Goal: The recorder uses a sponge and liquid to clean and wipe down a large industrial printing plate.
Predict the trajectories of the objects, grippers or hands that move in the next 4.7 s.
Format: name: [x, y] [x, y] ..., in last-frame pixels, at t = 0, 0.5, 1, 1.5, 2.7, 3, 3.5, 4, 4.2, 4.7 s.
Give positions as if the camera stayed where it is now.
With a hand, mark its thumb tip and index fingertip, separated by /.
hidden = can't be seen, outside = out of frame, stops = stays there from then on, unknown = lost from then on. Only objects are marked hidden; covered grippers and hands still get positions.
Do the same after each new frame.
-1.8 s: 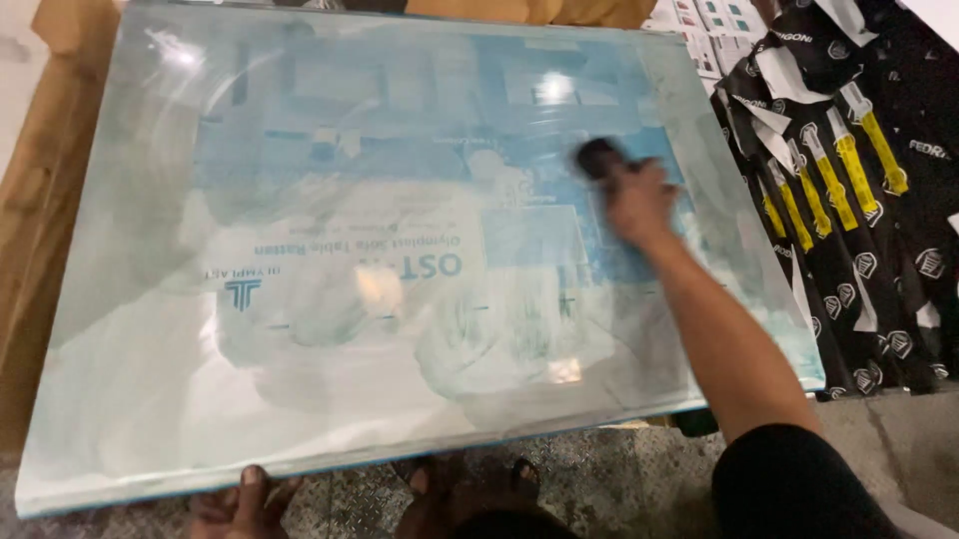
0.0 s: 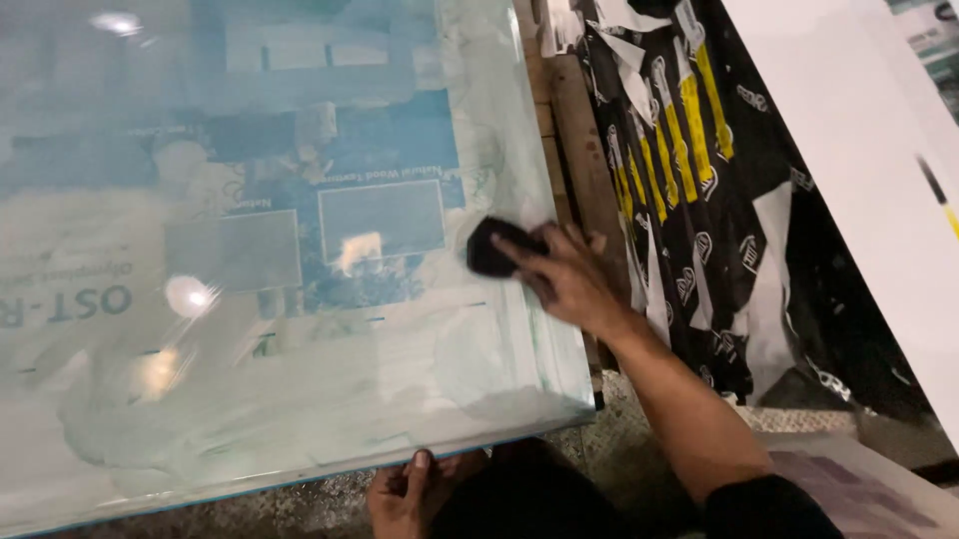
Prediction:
large blue printing plate: [195, 210] [182, 209] [169, 208] [239, 208] [278, 159] [277, 172] [340, 283] stops
black sponge: [502, 249] outside [499, 47] [566, 408] [346, 312] [359, 213] [444, 525] [482, 400] [486, 398] hidden
right hand: [518, 281]/[494, 244] outside [507, 63]/[505, 36] [587, 452]/[563, 403] [387, 325]/[344, 292] [368, 252]/[356, 213] [463, 534]/[443, 496] [477, 415]/[496, 395] [478, 394]/[497, 411] [561, 402]/[600, 364]

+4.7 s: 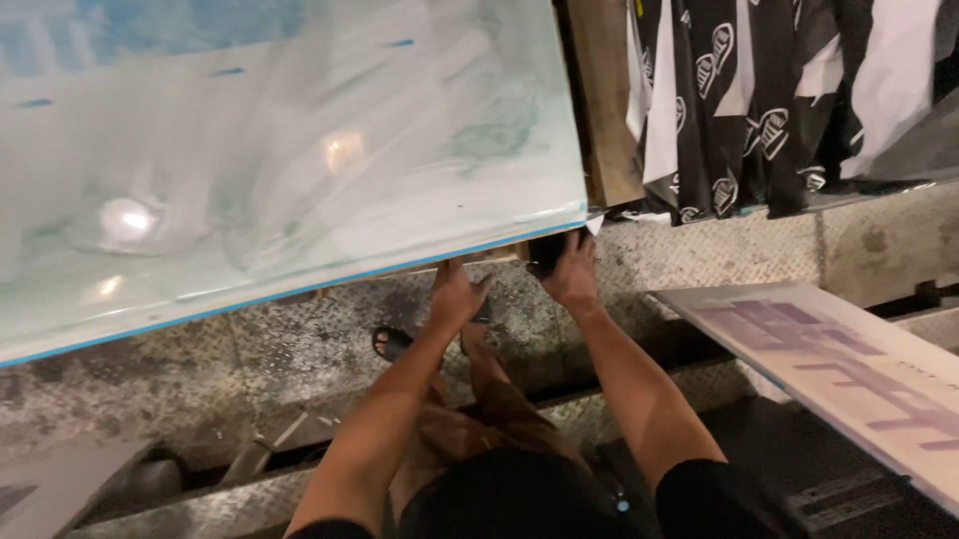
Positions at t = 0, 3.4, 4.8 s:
plastic bottle with blue cap: [548, 252] outside outside
left hand: [493, 276]/[463, 250] outside outside

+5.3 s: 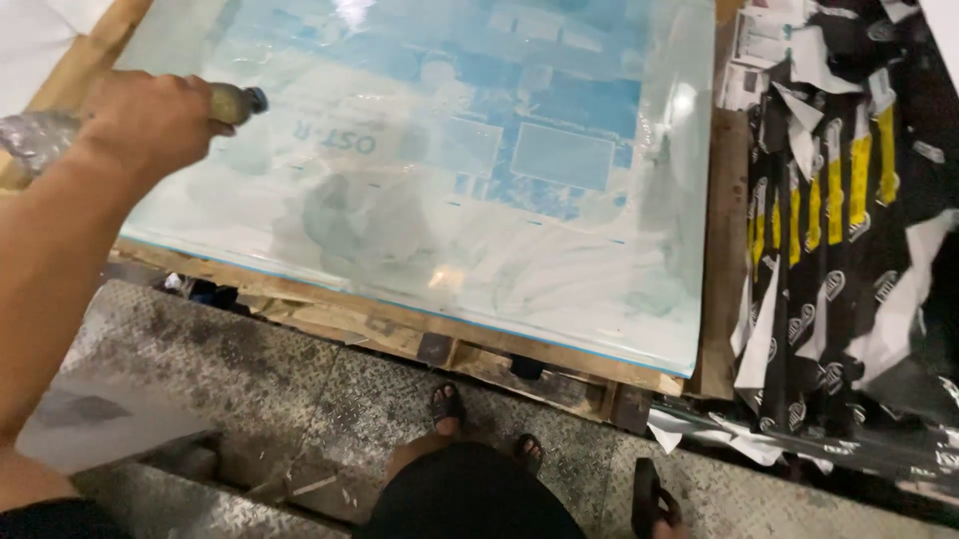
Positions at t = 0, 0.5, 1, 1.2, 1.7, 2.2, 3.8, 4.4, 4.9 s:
large blue printing plate: [420, 120] [420, 120] [420, 120] [420, 120] [420, 120] [420, 120] [401, 137] [354, 115] [331, 126]
black sponge: hidden hidden [643, 492] [665, 537] outside outside [749, 337] [721, 326] [695, 316]
plastic bottle with blue cap: [127, 124] [36, 274] [426, 351] [526, 361] [584, 371] [624, 377] [601, 410] hidden hidden
left hand: [220, 127]/[183, 106] [126, 252]/[88, 244] [418, 383]/[399, 340] [514, 402]/[500, 366] [597, 396]/[590, 383] [609, 398]/[595, 383] [228, 272]/[220, 261] [268, 275]/[270, 277] [29, 217]/[26, 198]

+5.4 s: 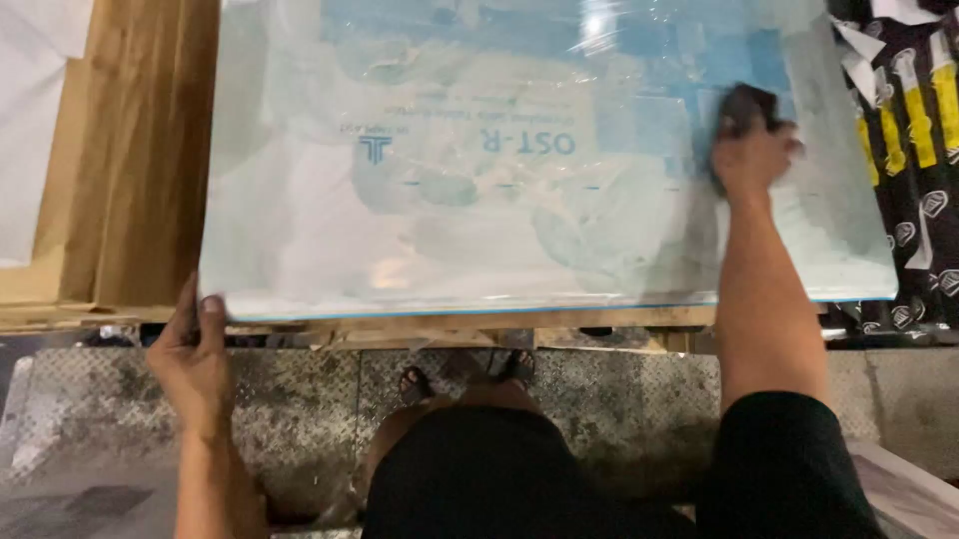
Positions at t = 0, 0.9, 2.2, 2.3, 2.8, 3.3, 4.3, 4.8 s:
large blue printing plate: [532, 112] [523, 113] [492, 130] [497, 135] [508, 125] [515, 142] [509, 135] hidden
black sponge: [745, 120] [767, 183] [607, 244] [780, 262] [533, 222] [725, 3] outside [748, 36]
left hand: [213, 299]/[195, 275] [208, 305]/[195, 277] [190, 311]/[185, 281] [198, 310]/[191, 282] [196, 307]/[184, 284] [188, 336]/[180, 316] [193, 315]/[184, 298] unknown
right hand: [725, 124]/[749, 111] [737, 190]/[761, 166] [611, 277]/[606, 234] [747, 275]/[768, 253] [549, 261]/[528, 221] [711, 9]/outside [576, 30]/outside [725, 48]/[742, 21]

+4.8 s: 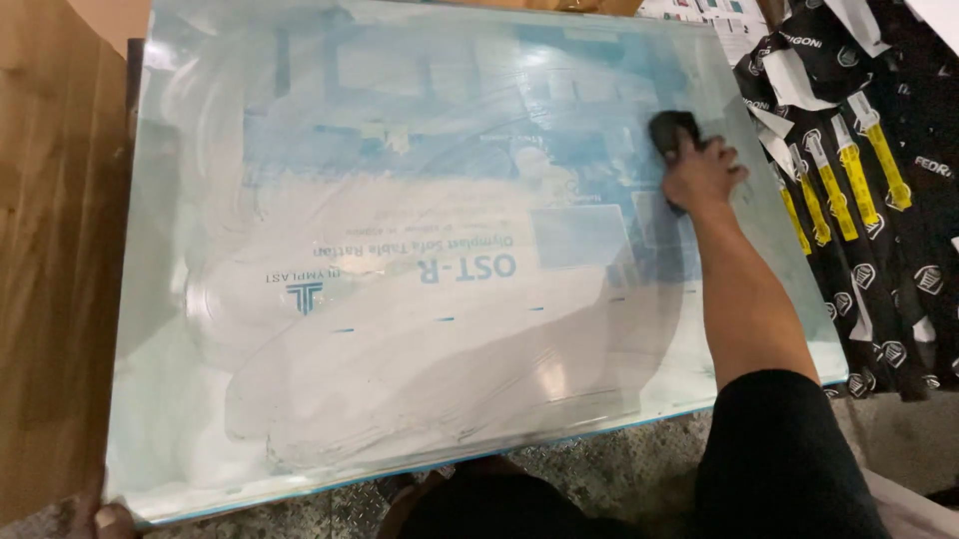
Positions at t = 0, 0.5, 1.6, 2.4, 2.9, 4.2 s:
large blue printing plate: hidden hidden [424, 229] [405, 273] [405, 296] [435, 308]
black sponge: [676, 141] [391, 295] [172, 261] [149, 347] [138, 390] [502, 348]
right hand: [656, 153]/[668, 127] [432, 314]/[386, 293] [214, 270]/[179, 257] [207, 355]/[163, 339] [198, 409]/[152, 383] [517, 407]/[517, 360]

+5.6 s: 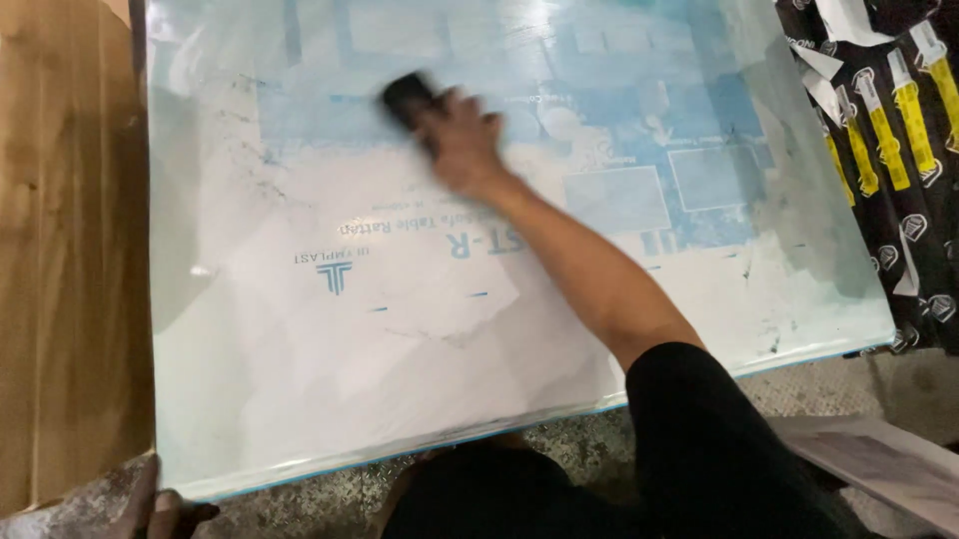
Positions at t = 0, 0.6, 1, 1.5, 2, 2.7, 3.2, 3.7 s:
large blue printing plate: [494, 195] [468, 199] [432, 188] [412, 177] [398, 181] [418, 195] [311, 277] [328, 297]
black sponge: [412, 103] [193, 99] [154, 14] [173, 203] [167, 133] [225, 198] [338, 159] [431, 127]
left hand: [174, 486]/[166, 451] [174, 500]/[160, 471] [167, 495]/[157, 467] [165, 492]/[155, 462] [166, 493]/[154, 465] [166, 492]/[154, 465] [139, 503]/[122, 479] [163, 524]/[145, 496]
right hand: [439, 148]/[430, 117] [243, 108]/[200, 87] [193, 55]/[159, 22] [226, 227]/[175, 211] [222, 176]/[180, 151] [293, 226]/[246, 206] unknown

